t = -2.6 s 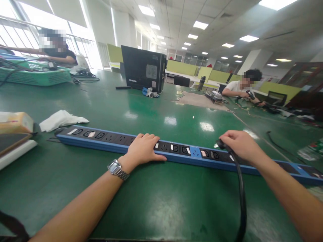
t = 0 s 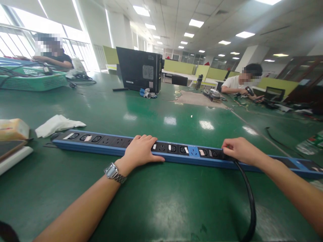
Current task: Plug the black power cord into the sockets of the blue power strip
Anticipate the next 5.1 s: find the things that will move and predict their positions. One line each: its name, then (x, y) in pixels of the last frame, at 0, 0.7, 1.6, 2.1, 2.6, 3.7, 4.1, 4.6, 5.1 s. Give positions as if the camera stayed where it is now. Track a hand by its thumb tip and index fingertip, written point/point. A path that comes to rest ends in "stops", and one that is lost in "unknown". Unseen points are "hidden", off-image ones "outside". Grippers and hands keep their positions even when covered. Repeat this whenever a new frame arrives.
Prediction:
black power cord with plug: (249, 187) (170, 188) (219, 187) (240, 185) (251, 190) (160, 190) (206, 185) (207, 191) (242, 186)
right hand: (226, 148)/(227, 152) (165, 137)/(165, 141) (198, 144)/(197, 148) (219, 138)/(219, 143) (226, 148)/(226, 152) (161, 141)/(161, 142) (195, 137)/(193, 141) (194, 144)/(193, 148) (228, 147)/(225, 151)

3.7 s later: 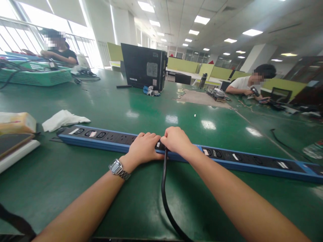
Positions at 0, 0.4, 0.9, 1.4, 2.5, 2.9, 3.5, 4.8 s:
black power cord with plug: (163, 188) (210, 185) (209, 191) (246, 188) (182, 185) (168, 188) (191, 181) (259, 188)
right hand: (165, 140)/(165, 141) (200, 137)/(197, 141) (198, 144)/(196, 148) (232, 148)/(229, 152) (175, 139)/(173, 143) (168, 136)/(169, 138) (182, 131)/(182, 136) (230, 148)/(231, 153)

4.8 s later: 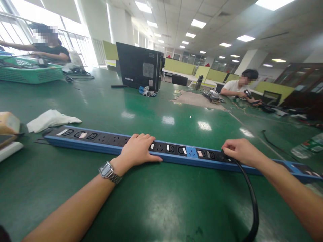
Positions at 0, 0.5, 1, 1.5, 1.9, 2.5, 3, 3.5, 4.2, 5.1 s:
black power cord with plug: (251, 188) (251, 189) (248, 183) (172, 186) (160, 189) (208, 189) (243, 185) (249, 190) (245, 187) (156, 191)
right hand: (224, 149)/(225, 154) (223, 149)/(224, 154) (223, 142)/(223, 147) (163, 139)/(162, 143) (161, 139)/(160, 141) (193, 145)/(193, 149) (222, 143)/(222, 148) (224, 150)/(225, 154) (224, 147)/(225, 151) (161, 139)/(160, 142)

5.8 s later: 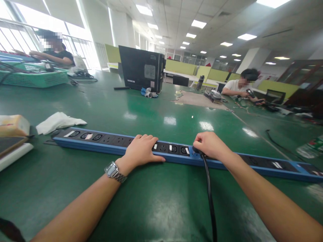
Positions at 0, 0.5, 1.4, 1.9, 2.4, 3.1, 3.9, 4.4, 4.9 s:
black power cord with plug: (209, 188) (206, 191) (255, 190) (244, 179) (175, 187) (219, 185) (237, 184) (254, 191) (257, 187)
left hand: (165, 160)/(157, 144) (165, 160)/(157, 144) (165, 160)/(157, 144) (166, 161)/(157, 145) (166, 161)/(156, 147) (166, 161)/(157, 145) (165, 160)/(157, 144) (165, 160)/(157, 143) (170, 159)/(165, 137)
right hand: (197, 143)/(196, 147) (197, 144)/(196, 148) (227, 149)/(228, 154) (217, 138)/(217, 143) (166, 138)/(165, 142) (198, 144)/(197, 149) (212, 139)/(212, 143) (227, 149)/(228, 154) (227, 144)/(227, 148)

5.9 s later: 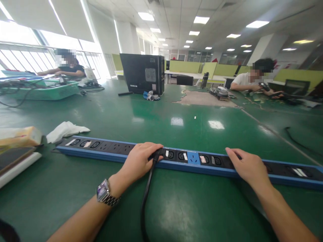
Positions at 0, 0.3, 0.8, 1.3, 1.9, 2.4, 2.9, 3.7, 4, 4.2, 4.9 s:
black power cord with plug: (146, 191) (149, 193) (195, 198) (227, 198) (246, 204) (216, 189) (135, 191) (165, 192) (184, 195) (193, 200) (243, 203)
left hand: (161, 156)/(162, 148) (171, 150)/(169, 140) (197, 161)/(197, 152) (238, 160)/(229, 154) (235, 162)/(235, 157) (226, 137)/(221, 132) (160, 151)/(160, 144) (186, 152)/(184, 144) (198, 158)/(197, 150) (197, 161)/(200, 153) (236, 162)/(234, 155)
right hand: (229, 150)/(229, 152) (241, 153)/(239, 157) stops

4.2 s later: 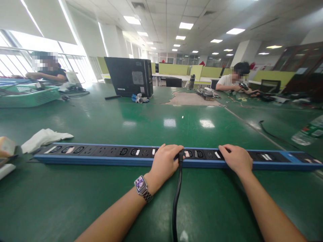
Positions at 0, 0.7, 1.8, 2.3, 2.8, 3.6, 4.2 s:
black power cord with plug: (178, 193) (222, 189) (127, 196) (126, 196) (156, 189) (192, 187) (227, 189)
left hand: (181, 157)/(184, 150) (215, 154)/(214, 149) (149, 155)/(149, 146) (148, 154)/(148, 146) (172, 152)/(171, 145) (202, 151)/(199, 144) (214, 157)/(216, 152)

